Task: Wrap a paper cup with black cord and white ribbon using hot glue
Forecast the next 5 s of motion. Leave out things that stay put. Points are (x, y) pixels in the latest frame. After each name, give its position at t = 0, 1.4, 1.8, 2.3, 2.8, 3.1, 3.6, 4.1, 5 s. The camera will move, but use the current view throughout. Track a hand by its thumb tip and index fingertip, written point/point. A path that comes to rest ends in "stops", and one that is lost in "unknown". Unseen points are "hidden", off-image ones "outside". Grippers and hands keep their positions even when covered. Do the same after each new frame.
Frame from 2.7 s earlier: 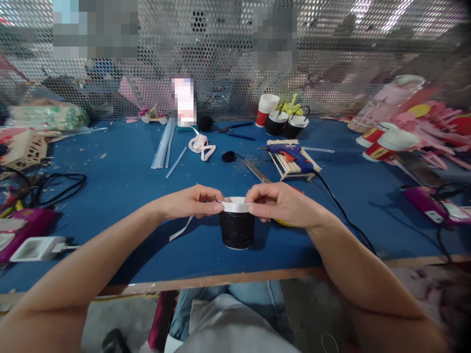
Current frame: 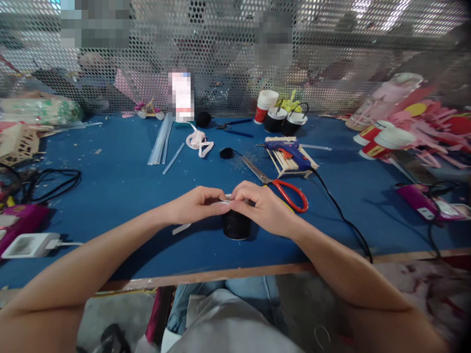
black cord-wrapped paper cup: (236, 220) (235, 217) (234, 217) (233, 216) (233, 210) (237, 176) (228, 182) (228, 192) (226, 191)
white ribbon strip: (229, 201) (232, 201) (229, 201) (230, 199) (232, 196) (237, 187) (227, 198) stops
blue hot glue gun: (291, 151) (291, 151) (291, 151) (291, 151) (291, 151) (291, 151) (291, 151) (287, 151) (281, 155)
left hand: (231, 207)/(222, 214) (225, 202)/(222, 209) (221, 201)/(219, 207) (220, 200)/(218, 205) (227, 196)/(230, 190) (234, 189)/(229, 184) (239, 201)/(229, 170) (237, 207)/(229, 180) (231, 203)/(228, 180)
right hand: (229, 202)/(240, 212) (241, 188)/(237, 203) (237, 196)/(237, 204) (242, 199)/(239, 201) (238, 207)/(239, 210) (241, 186)/(243, 188) (237, 192)/(236, 190) (294, 155)/(297, 157) (274, 176)/(274, 176)

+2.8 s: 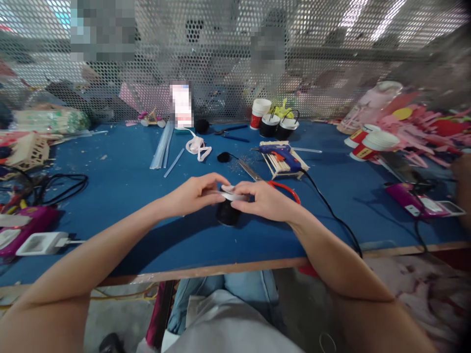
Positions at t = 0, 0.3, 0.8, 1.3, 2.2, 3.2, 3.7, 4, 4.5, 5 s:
black cord-wrapped paper cup: (229, 208) (232, 177) (225, 183) (225, 193) (223, 192) (221, 186) (223, 188) (223, 189) (223, 188) (221, 185)
white ribbon strip: (228, 195) (233, 186) (224, 198) (225, 201) (225, 197) (224, 188) (224, 191) (225, 192) (225, 192) (224, 188)
blue hot glue gun: (283, 155) (283, 155) (283, 155) (280, 154) (272, 158) (280, 182) (280, 180) (280, 179) (279, 180) (280, 183)
left hand: (224, 195)/(226, 190) (229, 188)/(225, 183) (235, 200)/(226, 172) (233, 206)/(226, 182) (228, 202)/(225, 182) (226, 192)/(220, 179) (227, 195)/(222, 180) (228, 197)/(223, 180) (227, 196)/(223, 180) (226, 192)/(221, 178)
right hand: (234, 205)/(235, 208) (236, 186)/(238, 188) (232, 192)/(231, 190) (286, 157)/(289, 159) (266, 176)/(267, 176) (267, 194)/(276, 197) (266, 193)/(280, 199) (265, 191)/(282, 200) (264, 193)/(283, 201) (266, 195)/(279, 200)

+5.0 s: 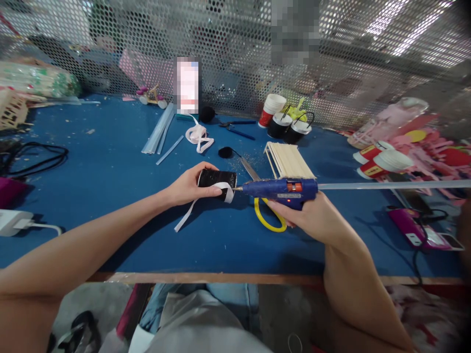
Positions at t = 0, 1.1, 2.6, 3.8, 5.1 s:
black cord-wrapped paper cup: (218, 183) (220, 186) (220, 185) (221, 183) (231, 188)
white ribbon strip: (220, 186) (223, 195) (224, 199) (223, 191) (231, 188)
blue hot glue gun: (284, 191) (287, 188) (286, 179) (290, 158) (295, 163)
left hand: (222, 192)/(219, 174) (222, 200)/(222, 174) (223, 202)/(222, 173) (226, 197)/(221, 173) (221, 188)/(224, 187)
right hand: (266, 202)/(280, 210) (269, 200)/(289, 214) (270, 193)/(287, 212) (292, 158)/(298, 168) (241, 192)/(242, 194)

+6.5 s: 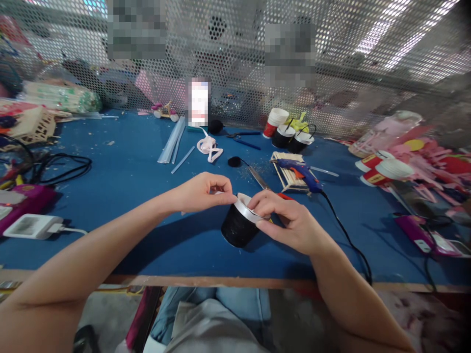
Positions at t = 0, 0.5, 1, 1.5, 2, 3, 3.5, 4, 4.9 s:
black cord-wrapped paper cup: (241, 223) (243, 238) (239, 225) (239, 214) (238, 211) (242, 196) (247, 194) stops
white ribbon strip: (246, 211) (249, 222) (245, 209) (244, 201) (237, 196) (236, 192) (240, 190) (240, 186) (246, 172)
left hand: (238, 200)/(226, 203) (243, 211)/(241, 211) (241, 200)/(250, 205) (242, 195)/(245, 195) (245, 199)/(242, 191) (246, 214)/(242, 186) (248, 210)/(242, 185) (249, 210)/(240, 186) (235, 182)/(245, 205)
right hand: (259, 223)/(257, 225) (263, 235)/(263, 236) (260, 223)/(263, 225) (254, 212)/(253, 213) (249, 205)/(248, 208) (258, 193)/(257, 197) (263, 188)/(262, 196) (264, 184)/(264, 193) (265, 185)/(263, 193)

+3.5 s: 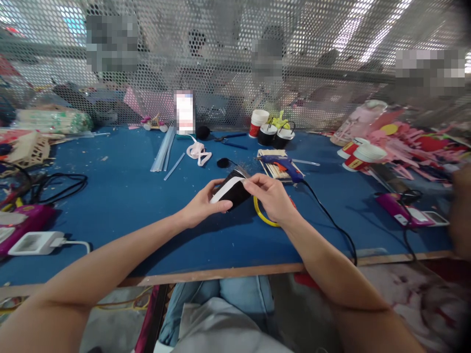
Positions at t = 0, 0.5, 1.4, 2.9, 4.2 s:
white ribbon strip: (226, 187) (226, 184) (229, 170) (229, 185) (233, 196)
left hand: (233, 204)/(229, 183) (235, 204)/(228, 184) (221, 181)/(234, 201) (224, 188)/(222, 187) (228, 194)/(225, 187)
right hand: (245, 183)/(246, 190) (245, 179)/(248, 188) (247, 180)/(247, 188) (239, 187)/(241, 191) (288, 168)/(291, 164)

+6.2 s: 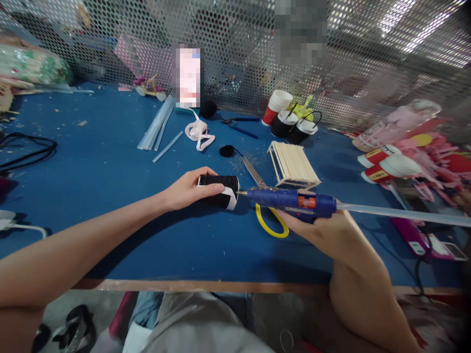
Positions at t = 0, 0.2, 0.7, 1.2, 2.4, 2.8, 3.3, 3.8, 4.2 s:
white ribbon strip: (229, 194) (230, 198) (230, 197) (231, 205) (230, 198) (229, 194) (230, 199) (231, 205) (230, 197)
blue hot glue gun: (296, 202) (296, 200) (296, 202) (294, 194) (300, 201) (297, 204) (299, 198) (294, 192) (299, 199)
left hand: (225, 186)/(219, 183) (226, 192)/(222, 184) (225, 190)/(221, 183) (228, 201)/(224, 186) (225, 192)/(221, 183) (224, 186)/(220, 181) (225, 193)/(221, 183) (227, 200)/(224, 185) (226, 190)/(221, 183)
right hand: (297, 211)/(272, 215) (300, 209)/(272, 209) (290, 214)/(277, 212) (277, 205)/(284, 210) (294, 214)/(277, 212) (297, 217)/(273, 214) (292, 211)/(277, 210) (276, 202)/(287, 214) (287, 211)/(274, 215)

